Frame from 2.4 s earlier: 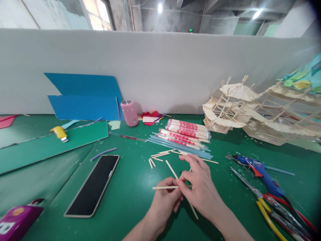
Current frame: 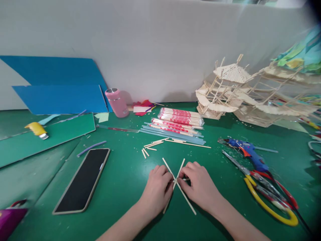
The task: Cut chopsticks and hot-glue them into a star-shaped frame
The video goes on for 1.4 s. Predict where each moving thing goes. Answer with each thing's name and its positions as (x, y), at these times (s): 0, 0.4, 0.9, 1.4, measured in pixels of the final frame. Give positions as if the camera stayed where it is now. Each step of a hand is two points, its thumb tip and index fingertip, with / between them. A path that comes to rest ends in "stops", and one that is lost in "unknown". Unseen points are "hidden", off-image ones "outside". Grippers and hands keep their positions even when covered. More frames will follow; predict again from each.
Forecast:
left hand: (173, 180)/(174, 185) (173, 181)/(174, 186) (171, 175)/(174, 175) (224, 172)/(216, 171)
right hand: (181, 176)/(182, 181) (200, 155)/(199, 161) (258, 145)/(265, 137) (251, 150)/(209, 141)

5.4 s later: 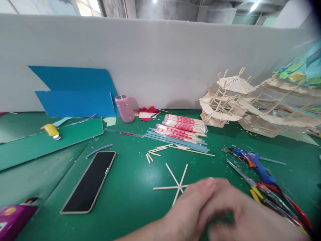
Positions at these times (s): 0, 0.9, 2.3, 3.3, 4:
short chopstick piece: (156, 155) (156, 155) (187, 186) (181, 190) (181, 189)
left hand: (206, 176)/(220, 179) (153, 151)/(152, 155) (185, 185)/(188, 191) (177, 193)/(178, 196) (176, 192)/(178, 196)

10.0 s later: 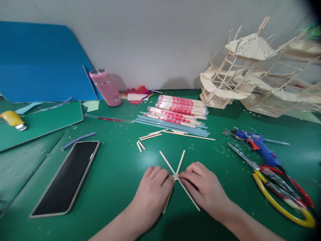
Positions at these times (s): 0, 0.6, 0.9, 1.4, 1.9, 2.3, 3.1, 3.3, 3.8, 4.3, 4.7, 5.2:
right hand: (183, 180)/(178, 181) (184, 180)/(178, 180) (184, 181)/(180, 182) (185, 180)/(180, 180) (188, 186)/(183, 187) (187, 185)/(183, 186) (265, 158)/(268, 152) (266, 156)/(269, 148) (188, 182)/(182, 178) (185, 185)/(181, 185) (185, 184)/(180, 183) (185, 185)/(178, 182)

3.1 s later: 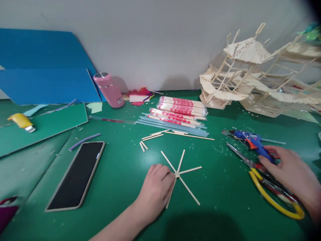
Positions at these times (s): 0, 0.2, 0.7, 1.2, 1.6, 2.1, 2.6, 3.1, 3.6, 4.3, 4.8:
left hand: (174, 178)/(177, 181) (175, 178)/(177, 180) (175, 182)/(177, 182) (175, 185)/(177, 185) (174, 185)/(177, 186) (175, 183)/(175, 188) (174, 183)/(176, 185) (173, 185)/(176, 185) (173, 183)/(176, 184) (174, 182)/(175, 183) (177, 180)/(178, 182)
right hand: (261, 157)/(264, 151) (261, 154)/(265, 147) (189, 179)/(182, 176) (186, 182)/(182, 183) (186, 182)/(181, 181) (186, 182)/(179, 179) (185, 182)/(178, 178) (185, 182)/(178, 178) (186, 181)/(178, 177) (181, 178)/(179, 179) (183, 179)/(179, 179)

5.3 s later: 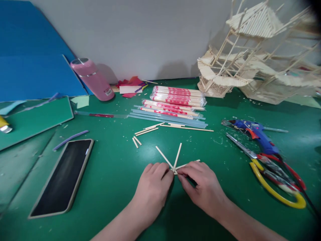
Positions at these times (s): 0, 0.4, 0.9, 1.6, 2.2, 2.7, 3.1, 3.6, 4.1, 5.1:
short chopstick piece: (175, 173) (175, 173) (175, 172) (174, 172) (179, 168) (166, 165) (166, 164) (165, 166) (169, 172) (170, 174)
scissors with yellow and red handles: (257, 159) (257, 159) (257, 159) (257, 159) (257, 159) (242, 167) (230, 174) (210, 185) (201, 189) (201, 191)
left hand: (173, 176)/(175, 176) (173, 177)/(175, 175) (171, 175)/(176, 176) (170, 178)/(176, 175) (178, 169)/(181, 174) (168, 165)/(170, 169) (167, 166)/(169, 170) (166, 167)/(168, 172) (169, 175)/(171, 175) (170, 175)/(172, 178)
right hand: (181, 176)/(177, 175) (182, 176)/(177, 176) (182, 176)/(176, 176) (272, 144)/(279, 139) (265, 141)/(270, 138) unknown

